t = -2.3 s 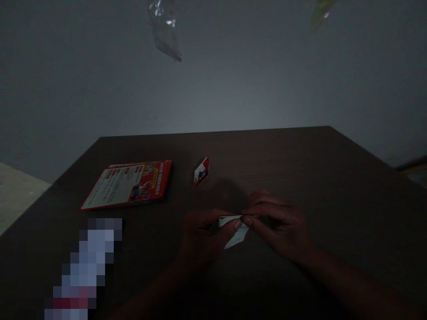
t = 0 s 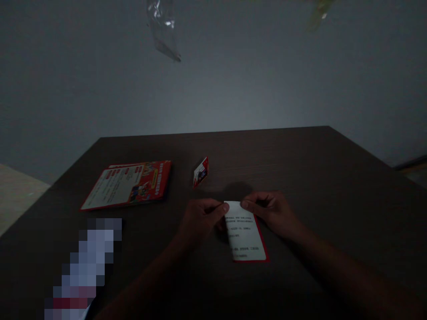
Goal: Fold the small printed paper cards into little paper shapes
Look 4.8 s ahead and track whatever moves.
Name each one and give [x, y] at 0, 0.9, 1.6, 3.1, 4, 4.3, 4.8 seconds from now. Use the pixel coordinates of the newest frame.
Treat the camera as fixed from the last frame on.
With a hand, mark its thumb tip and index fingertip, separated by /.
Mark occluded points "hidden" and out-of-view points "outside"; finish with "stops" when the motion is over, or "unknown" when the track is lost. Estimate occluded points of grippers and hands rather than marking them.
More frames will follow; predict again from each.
red and white printed paper card: [244, 231] [245, 228] [246, 221] [246, 211] [247, 210] stops
left hand: [230, 206]/[230, 214] [234, 210]/[236, 216] [236, 211]/[237, 221] [237, 214]/[236, 224] [239, 215]/[237, 224] [235, 215]/[233, 231] [236, 214]/[232, 231]
right hand: [242, 204]/[244, 210] [247, 201]/[246, 205] [251, 196]/[250, 200] [256, 189]/[256, 193] [258, 188]/[258, 192] stops

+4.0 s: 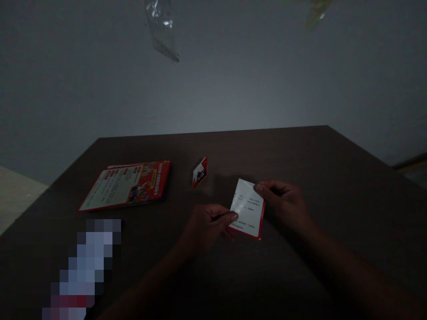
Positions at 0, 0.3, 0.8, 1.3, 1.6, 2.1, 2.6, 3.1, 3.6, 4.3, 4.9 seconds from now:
red and white printed paper card: [247, 209] [248, 207] [248, 206] [247, 205] [247, 205] [247, 205] [243, 199] [234, 204] [236, 201] [233, 201] [234, 204]
left hand: [238, 215]/[237, 223] [235, 214]/[232, 230] [236, 213]/[232, 231] [236, 216]/[232, 230] [235, 215]/[231, 227] [233, 214]/[232, 222] [229, 213]/[230, 203] [225, 209]/[228, 205] [222, 207]/[226, 205] [227, 212]/[228, 207] [219, 209]/[220, 208]
right hand: [258, 187]/[257, 191] [259, 186]/[257, 190] [259, 186]/[257, 190] [260, 186]/[259, 190] [259, 185]/[258, 189] [258, 186]/[258, 190] [259, 190]/[257, 191] [248, 211]/[243, 205] [254, 208]/[254, 202] [250, 215]/[247, 215] [243, 227]/[238, 224]

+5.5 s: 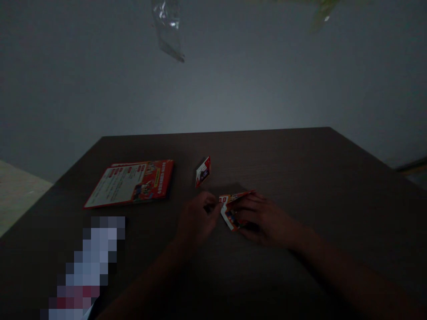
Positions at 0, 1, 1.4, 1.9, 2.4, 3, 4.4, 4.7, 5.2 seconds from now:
red and white printed paper card: [235, 208] [236, 206] [235, 201] [235, 201] [235, 200] [237, 200] stops
left hand: [221, 204]/[218, 205] [219, 220]/[222, 210] [218, 218]/[222, 208] [221, 215]/[224, 207] [241, 237]/[242, 217] [244, 235]/[241, 213] [240, 230]/[230, 212] stops
right hand: [242, 233]/[234, 222] [238, 231]/[235, 218] [239, 221]/[234, 218] [241, 209]/[238, 214] [241, 205]/[240, 210] [243, 203]/[243, 208] [244, 201]/[242, 204] stops

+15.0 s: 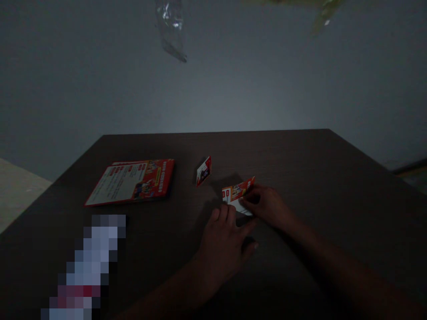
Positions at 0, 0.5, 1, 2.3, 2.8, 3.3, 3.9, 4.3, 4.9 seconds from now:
red and white printed paper card: [238, 197] [239, 198] [241, 199] [237, 204] [239, 215] [239, 207] [236, 200] [236, 198] [235, 196]
left hand: [257, 243]/[255, 220] [255, 243]/[256, 218] [250, 237]/[248, 215] [218, 203]/[221, 196] [219, 205]/[223, 205] [219, 217]/[225, 213] [222, 209]/[217, 213] stops
right hand: [243, 200]/[244, 204] [247, 205]/[249, 204] [250, 199]/[252, 197] [257, 203]/[251, 201] [251, 216]/[248, 214] [255, 219]/[246, 219] [249, 208]/[243, 204] [247, 205]/[243, 202] [245, 203]/[243, 197]

